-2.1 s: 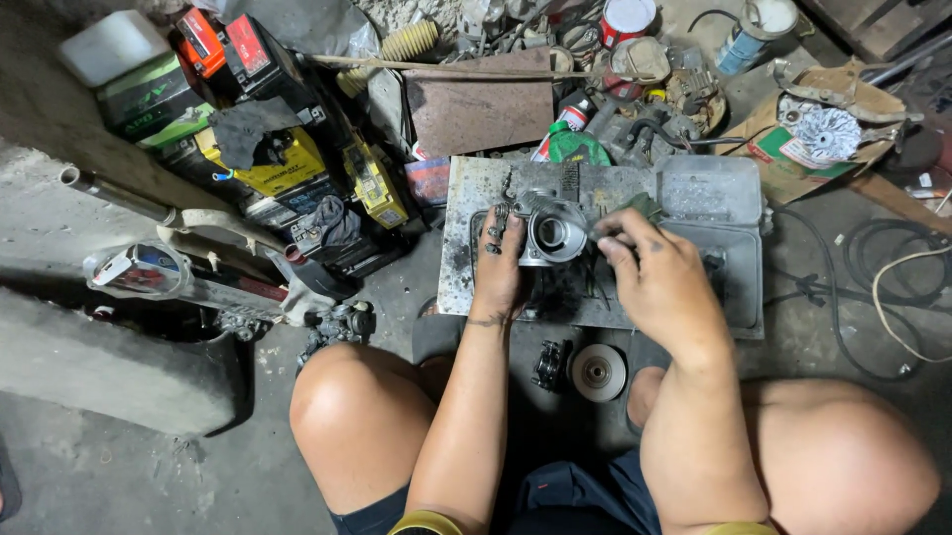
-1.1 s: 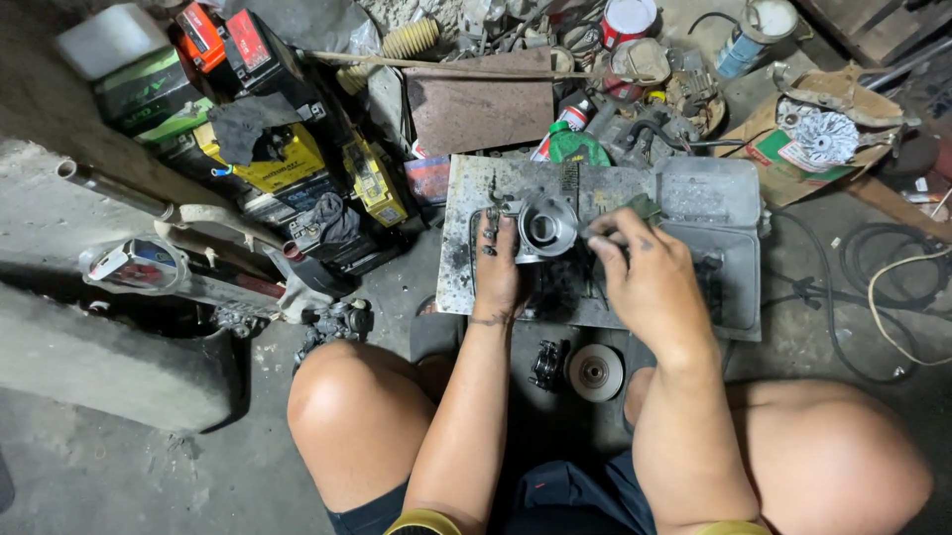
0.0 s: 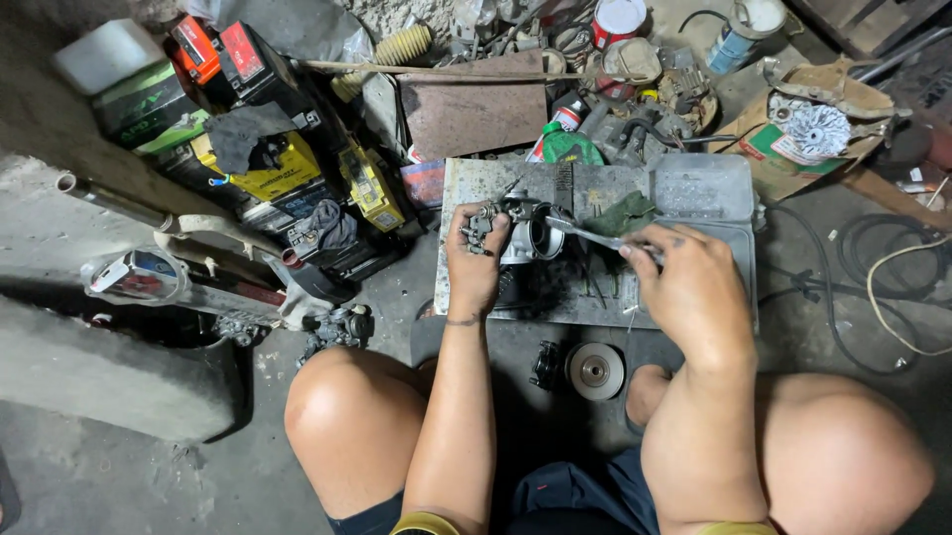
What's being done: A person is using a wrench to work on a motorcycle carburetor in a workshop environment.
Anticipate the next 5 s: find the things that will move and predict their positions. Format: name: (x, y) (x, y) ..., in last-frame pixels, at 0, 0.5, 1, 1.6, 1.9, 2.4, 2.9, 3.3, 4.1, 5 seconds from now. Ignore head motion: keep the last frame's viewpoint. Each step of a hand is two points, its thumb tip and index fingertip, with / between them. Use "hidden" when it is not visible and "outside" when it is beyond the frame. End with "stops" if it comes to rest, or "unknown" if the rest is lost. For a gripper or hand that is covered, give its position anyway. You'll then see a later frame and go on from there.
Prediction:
gray cleaning toothbrush: (598, 238) (590, 239) (585, 242) (582, 228) (581, 233) (581, 231) (574, 224) (561, 225) (575, 224) hidden
left hand: (507, 214)/(493, 214) (501, 211)/(491, 217) (500, 209)/(493, 216) (493, 207)/(492, 217) (497, 208)/(494, 216) (486, 213)/(487, 219) (488, 216)/(487, 213) (495, 218)/(482, 204) (493, 213)/(495, 205) (514, 219)/(509, 220)
right hand: (633, 252)/(627, 242) (623, 254)/(618, 244) (609, 252)/(603, 243) (611, 243)/(606, 237) (608, 249)/(602, 241) (614, 248)/(608, 242) (602, 244)/(598, 237) (591, 243)/(582, 240) (598, 238)/(592, 234) (596, 256)/(585, 238)

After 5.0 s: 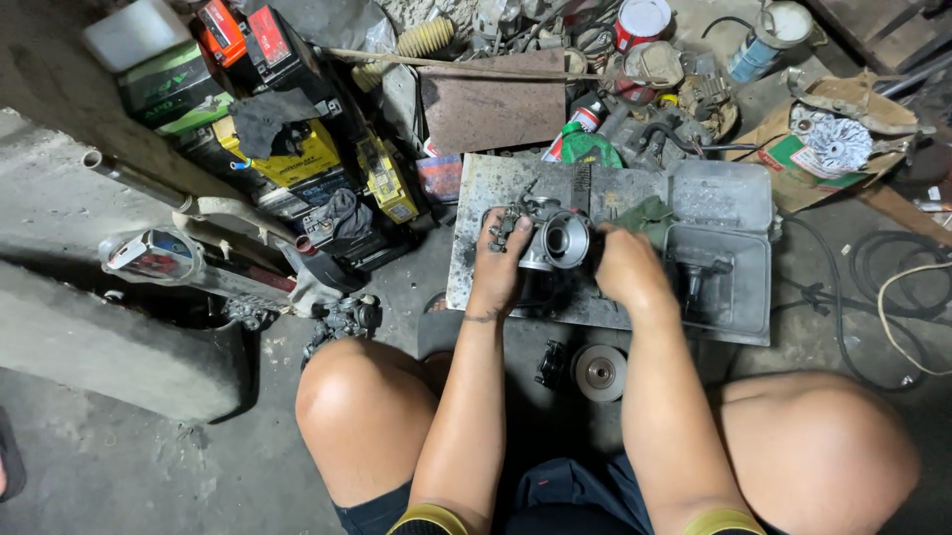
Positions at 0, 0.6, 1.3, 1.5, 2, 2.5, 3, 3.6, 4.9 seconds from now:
silver metal carburetor: (544, 236) (543, 240) (485, 212) (487, 213) (483, 194) (497, 195) (503, 203) (509, 201) (518, 186)
gray cleaning toothbrush: hidden hidden (548, 238) (545, 241) (569, 222) (553, 238) (552, 246) (565, 271) (557, 231)
left hand: (531, 217)/(525, 218) (530, 220)/(525, 224) (452, 206)/(449, 193) (457, 204)/(456, 194) (462, 197)/(482, 196) (475, 201)/(471, 202) (480, 201)/(466, 197) (465, 214)/(489, 201) (502, 222)/(479, 207)
right hand: (608, 259)/(598, 240) (572, 256)/(578, 221) (575, 256)/(574, 239) (576, 260)/(571, 249) (587, 228)/(596, 236) (576, 245)/(589, 245) (565, 252)/(573, 267) (599, 279)/(608, 284) (579, 244)/(578, 250)

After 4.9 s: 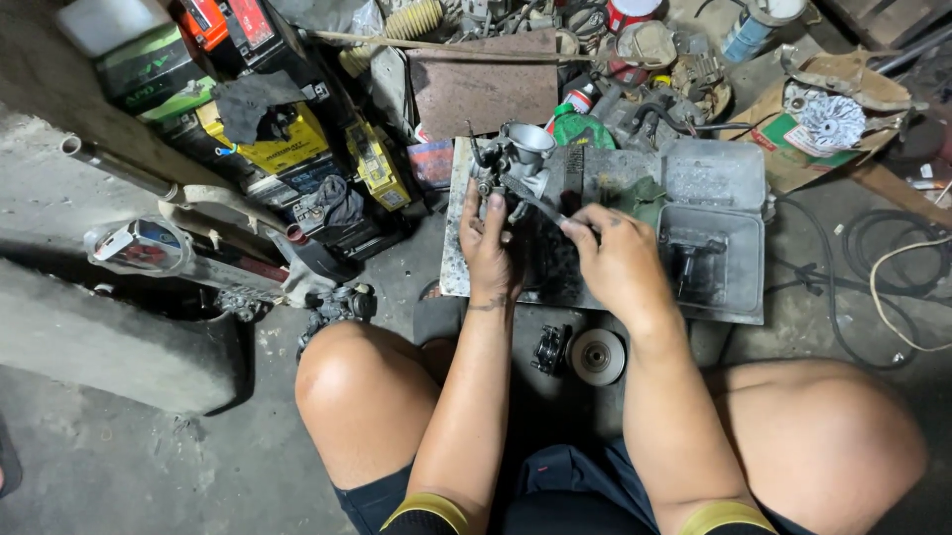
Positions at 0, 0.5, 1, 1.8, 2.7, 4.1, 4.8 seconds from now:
silver metal carburetor: (510, 168) (502, 172) (499, 179) (500, 174) (504, 173) (528, 212) (532, 265)
gray cleaning toothbrush: (550, 213) (556, 220) (547, 233) (551, 225) (580, 226) (625, 216) (626, 235)
left hand: (494, 206)/(472, 190) (493, 201)/(486, 192) (480, 212)/(482, 203) (483, 205)/(483, 195) (502, 202)/(479, 195) (521, 233)/(497, 185) (517, 281)/(521, 236)
right hand: (572, 226)/(572, 232) (589, 231)/(578, 243) (572, 241)/(563, 249) (577, 233)/(567, 235) (611, 231)/(605, 234) (674, 216)/(673, 210) (662, 218)/(662, 217)

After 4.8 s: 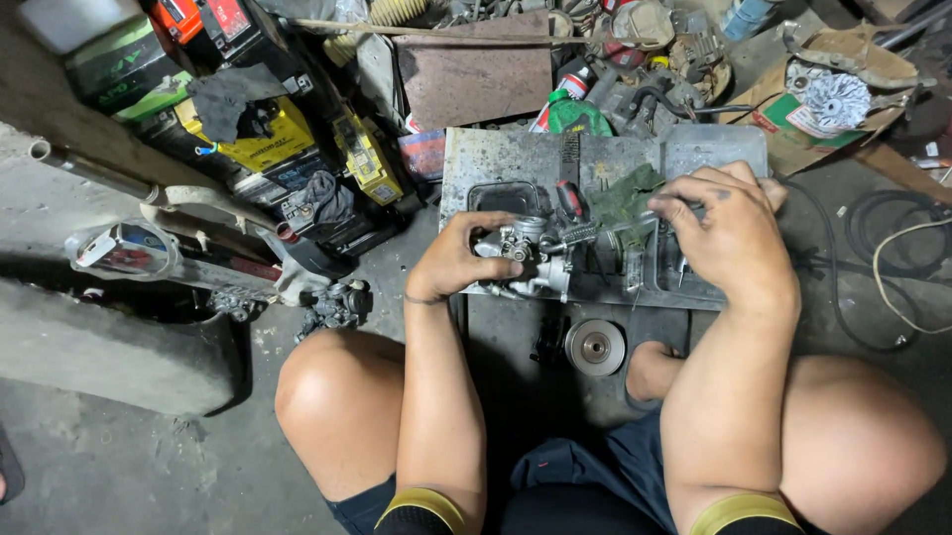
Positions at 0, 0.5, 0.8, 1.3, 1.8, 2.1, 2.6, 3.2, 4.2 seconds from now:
silver metal carburetor: (527, 257) (531, 272) (531, 279) (531, 281) (531, 276) (545, 249) (548, 273) (550, 277) (558, 292)
gray cleaning toothbrush: (622, 224) (619, 245) (619, 255) (616, 259) (628, 241) (658, 192) (612, 253) (624, 244) (617, 254)
left hand: (512, 274)/(515, 227) (514, 286)/(520, 240) (512, 292)/(527, 246) (511, 295)/(528, 249) (511, 293)/(530, 243) (528, 287)/(541, 212) (523, 315)/(559, 229) (533, 324)/(559, 232) (530, 335)/(567, 243)
right hand: (657, 205)/(658, 205) (654, 224)/(653, 228) (653, 234)/(649, 228) (648, 236)/(643, 232) (663, 221)/(665, 222) (704, 189)/(703, 185) (638, 233)/(644, 225) (644, 214)/(643, 232) (624, 233)/(631, 245)

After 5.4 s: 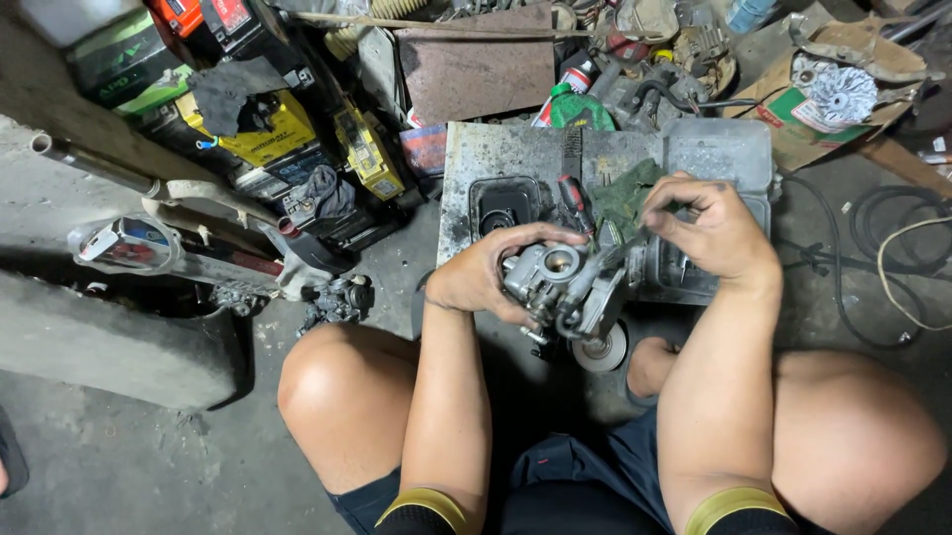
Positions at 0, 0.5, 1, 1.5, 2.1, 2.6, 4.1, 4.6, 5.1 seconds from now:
silver metal carburetor: (562, 287) (566, 292) (563, 289) (563, 237) (539, 178) (556, 175) (469, 160) (469, 160) (481, 162)
gray cleaning toothbrush: (622, 248) (619, 251) (625, 258) (665, 163) (639, 144) (706, 151) (561, 212) (570, 199) (597, 209)
left hand: (530, 333)/(573, 243) (538, 338)/(577, 247) (530, 330)/(576, 248) (557, 286)/(562, 197) (572, 209)/(497, 163) (562, 210)/(510, 169) (474, 170)/(437, 153) (470, 174)/(440, 155) (444, 155)/(475, 150)
right hand: (636, 221)/(645, 230) (628, 224)/(637, 225) (645, 240)/(652, 239) (696, 159)/(691, 183) (572, 192)/(586, 178) (590, 163)/(605, 176) (588, 228)/(574, 215) (603, 217)/(591, 203) (634, 226)/(629, 220)

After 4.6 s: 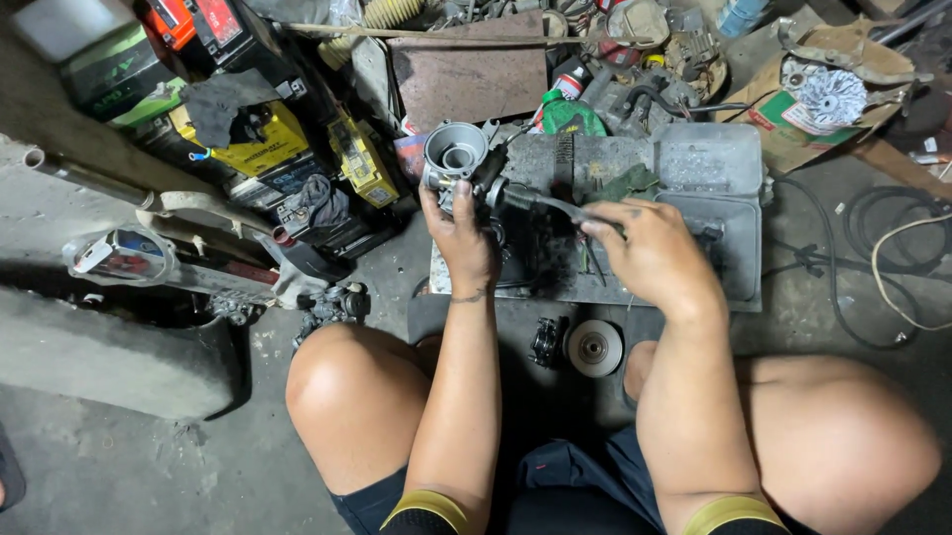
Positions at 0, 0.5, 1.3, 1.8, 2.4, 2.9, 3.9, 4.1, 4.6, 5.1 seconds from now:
silver metal carburetor: (463, 169) (474, 171) (488, 168) (489, 168) (488, 167) (483, 172) (477, 169) (483, 170) (491, 173) (499, 174)
gray cleaning toothbrush: (562, 207) (589, 215) (570, 221) (577, 203) (560, 219) (561, 224) (577, 212) (553, 230) (579, 205) (565, 211)
left hand: (464, 183)/(434, 164) (437, 165)/(468, 160) (476, 178)/(462, 167) (482, 171)/(459, 163) (484, 171)/(460, 163) (459, 180)/(446, 158) (439, 180)/(468, 164) (441, 172)/(478, 156) (444, 171)/(491, 160) (460, 176)/(499, 169)
right hand: (595, 223)/(583, 210) (626, 232)/(621, 226) (601, 238)/(596, 226) (610, 218)/(602, 215) (593, 230)/(587, 222) (589, 234)/(579, 235) (608, 219)/(598, 217) (583, 233)/(575, 229) (605, 218)/(597, 215) (590, 222)/(582, 223)

